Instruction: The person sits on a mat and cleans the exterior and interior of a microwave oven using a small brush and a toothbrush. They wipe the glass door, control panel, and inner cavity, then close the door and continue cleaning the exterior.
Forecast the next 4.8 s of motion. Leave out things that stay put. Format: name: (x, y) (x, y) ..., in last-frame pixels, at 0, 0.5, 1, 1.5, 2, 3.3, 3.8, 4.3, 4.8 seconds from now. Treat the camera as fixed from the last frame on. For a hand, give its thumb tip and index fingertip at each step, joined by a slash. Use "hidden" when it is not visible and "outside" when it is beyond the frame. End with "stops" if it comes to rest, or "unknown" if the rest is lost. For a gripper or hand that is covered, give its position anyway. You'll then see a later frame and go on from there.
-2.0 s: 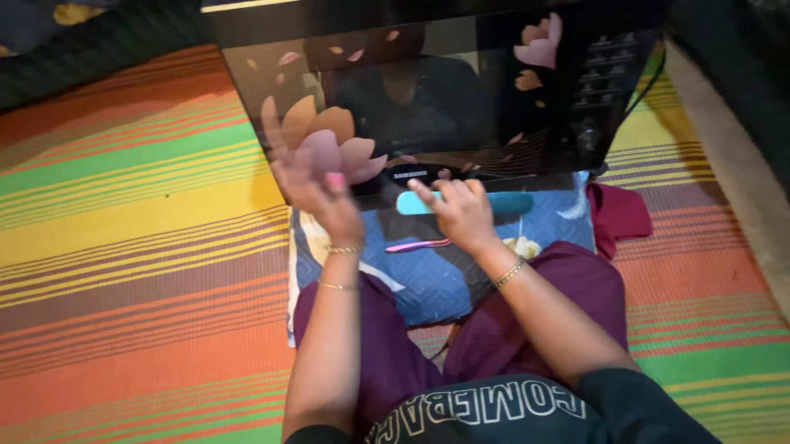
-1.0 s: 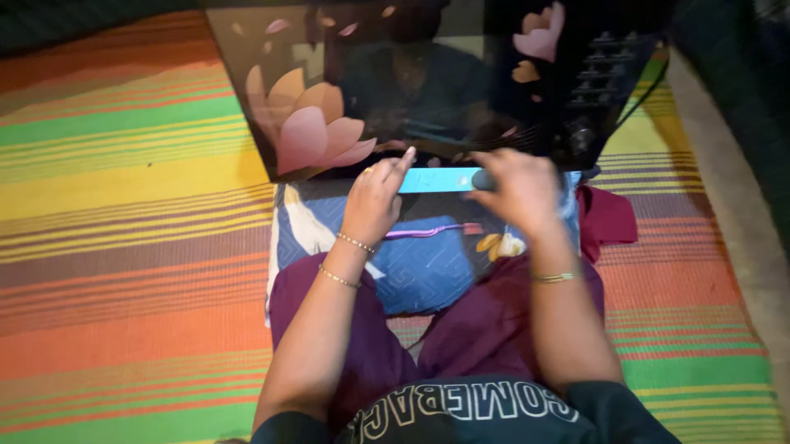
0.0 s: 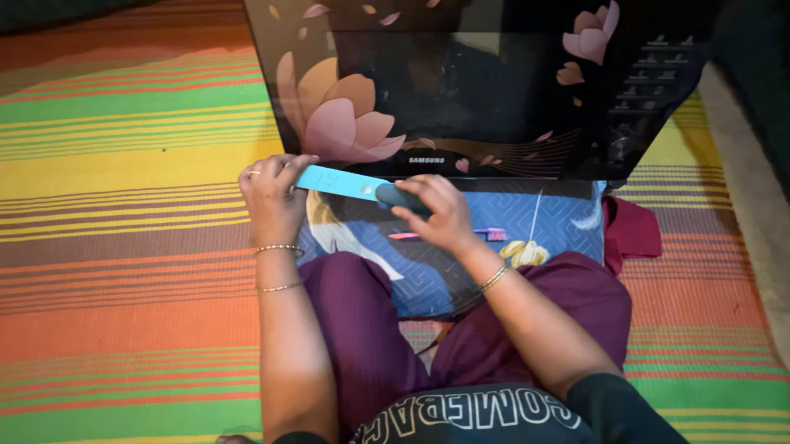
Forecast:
turquoise hand brush with dark bristles: (360, 189) (524, 176) (536, 175) (556, 180) (477, 174) (492, 166) (399, 176) (464, 166) (471, 198)
left hand: (302, 179)/(314, 160) (450, 193)/(461, 163) (468, 199)/(479, 170) (483, 190)/(497, 166) (405, 178)/(420, 155) (421, 186)/(428, 158) (338, 183)/(340, 160) (392, 182)/(404, 159) (426, 233)/(417, 201)
right hand: (393, 210)/(400, 183) (659, 138)/(641, 142) (659, 127)/(646, 142) (704, 153)/(674, 164) (585, 151)/(572, 166) (581, 132)/(579, 135) (468, 164)/(460, 160) (560, 134)/(543, 142) (541, 151)/(528, 160)

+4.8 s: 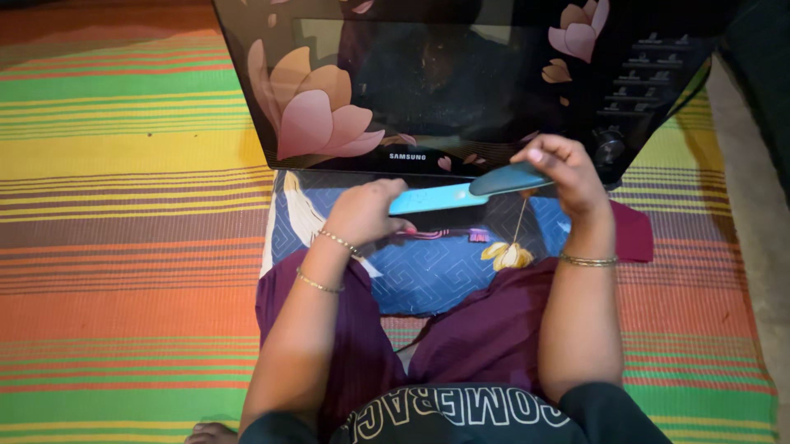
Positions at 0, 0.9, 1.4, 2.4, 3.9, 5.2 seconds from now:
turquoise hand brush with dark bristles: (460, 196) (442, 225) stops
pink and purple toothbrush: (432, 234) (432, 234) (421, 300) (474, 158) (484, 172) (516, 176)
left hand: (410, 231)/(402, 198) (399, 236)/(375, 218) (459, 308)/(459, 306) (414, 171)/(419, 169) (432, 179)/(432, 176) (422, 195)/(425, 176)
right hand: (530, 150)/(517, 159) (463, 203)/(485, 215) (470, 213)/(484, 213) (525, 175)/(505, 142) (521, 167)/(510, 165) (561, 175)/(550, 162)

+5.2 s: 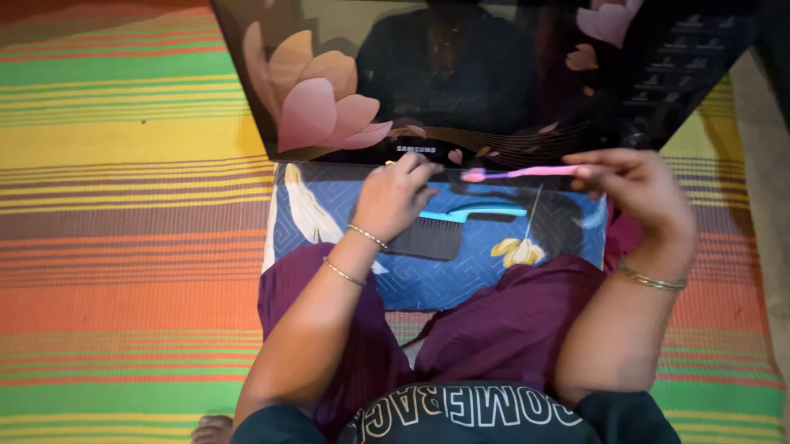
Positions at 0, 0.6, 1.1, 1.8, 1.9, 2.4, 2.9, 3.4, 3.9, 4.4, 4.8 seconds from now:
turquoise hand brush with dark bristles: (447, 224) (447, 224) (447, 224) (447, 224) (447, 224) (435, 224) (440, 231) (438, 179) (452, 127) (444, 133) (436, 147)
pink and purple toothbrush: (533, 171) (558, 173) (538, 174) (438, 137) (417, 158) (339, 167) (337, 169) (319, 167) (421, 165) (436, 195) (438, 223)
left hand: (433, 193)/(436, 173) (444, 178)/(449, 143) (423, 162)/(371, 101) (415, 162)/(389, 111) (417, 165)/(405, 118) (310, 136)/(351, 143) (294, 137)/(357, 135) (292, 155)/(314, 140) (417, 167)/(425, 171) (441, 195)/(431, 213) (457, 213)/(439, 202)
right hand: (582, 171)/(569, 157) (601, 168)/(593, 160) (574, 169)/(568, 161) (499, 148)/(477, 154) (477, 161)/(456, 172) (437, 243)/(429, 211) (461, 243)/(457, 213) (471, 210)/(466, 179) (469, 179)/(476, 139) (460, 184)/(470, 147) (450, 194)/(461, 141)

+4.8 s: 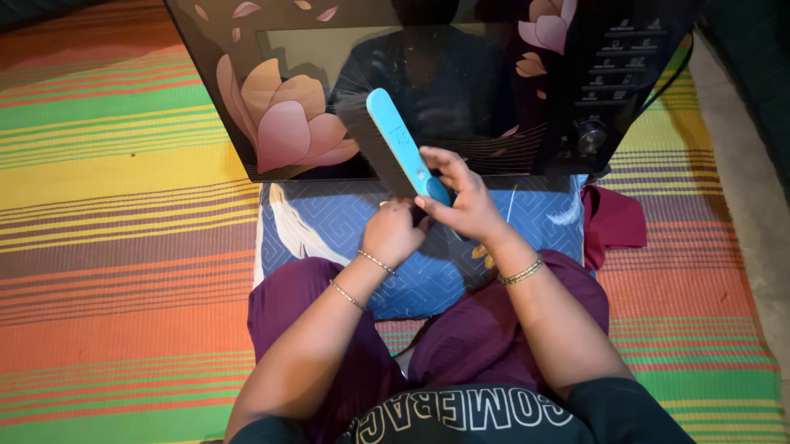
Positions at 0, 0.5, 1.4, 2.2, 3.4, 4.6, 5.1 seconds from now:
turquoise hand brush with dark bristles: (405, 158) (473, 114) (691, 93) (650, 84) (682, 107) (672, 106) (682, 105)
pink and purple toothbrush: (414, 231) (419, 263) (481, 298) (470, 303) (481, 292) (481, 274) (481, 274)
left hand: (431, 220)/(414, 211) (422, 205)/(403, 184) (477, 301)/(478, 288) (489, 287)/(482, 286) (498, 293)/(492, 286) (412, 178)/(409, 183) (416, 187)/(419, 193)
right hand: (418, 201)/(425, 150) (468, 154)/(492, 104) (635, 105)/(714, 93) (596, 114)/(671, 98) (658, 119)/(725, 106) (690, 125)/(655, 114) (697, 134)/(661, 114)

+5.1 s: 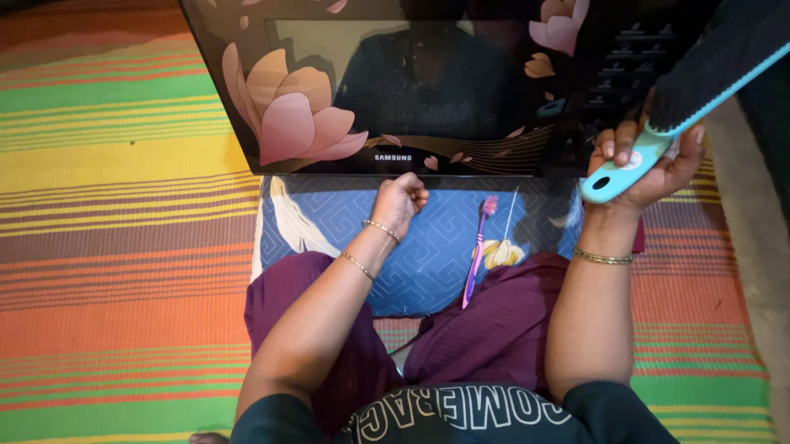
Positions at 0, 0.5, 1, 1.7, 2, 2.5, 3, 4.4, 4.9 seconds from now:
turquoise hand brush with dark bristles: (691, 105) (726, 115) (591, 117) (470, 159) (469, 159) (475, 156) (478, 156) (538, 122) (524, 142)
pink and purple toothbrush: (478, 252) (478, 252) (478, 252) (478, 252) (478, 252) (478, 252) (478, 252) (496, 268) (424, 226)
black microwave door with flower print: (393, 72) (392, 90) (379, 121) (154, 259) (92, 250) (4, 254) outside (46, 204) (46, 204)
left hand: (418, 179)/(420, 185) (401, 203)/(398, 211) (375, 239)/(385, 229) (266, 297)/(274, 304) (248, 298)/(249, 307) (194, 301)/(228, 278) (156, 304)/(222, 268) (495, 290)/(496, 254) (428, 241)/(416, 213)
right hand: (704, 135)/(669, 113) (734, 145)/(678, 127) (588, 160)/(570, 132) (487, 176)/(467, 162) (484, 177)/(466, 157) (491, 173)/(473, 158) (496, 171)/(476, 157) (523, 158)/(538, 109) (514, 175)/(542, 135)

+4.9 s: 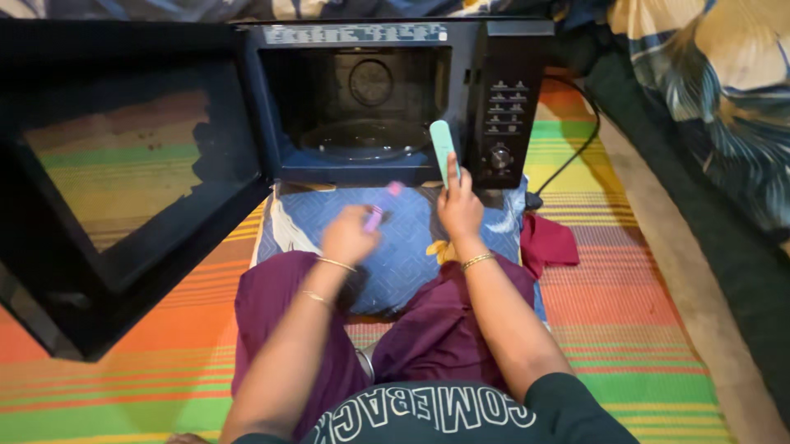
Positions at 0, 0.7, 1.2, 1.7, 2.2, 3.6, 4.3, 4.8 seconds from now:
turquoise hand brush with dark bristles: (446, 160) (405, 169) (436, 171) (436, 186) (401, 195) (394, 193) (395, 195) (409, 203)
pink and purple toothbrush: (374, 217) (278, 257) (232, 315) (288, 374) (328, 325) (307, 158) (315, 186) (332, 202)
left hand: (378, 230)/(370, 211) (271, 259)/(276, 263) (226, 323)/(235, 329) (296, 347)/(278, 351) (340, 305)/(317, 310) (354, 167)/(362, 178) (340, 198)/(346, 199) (352, 202)/(354, 199)
right hand: (445, 188)/(454, 153) (412, 194)/(417, 158) (423, 190)/(439, 168) (428, 210)/(443, 184) (405, 226)/(414, 199) (389, 216)/(407, 180) (394, 216)/(410, 180) (402, 218)/(420, 189)

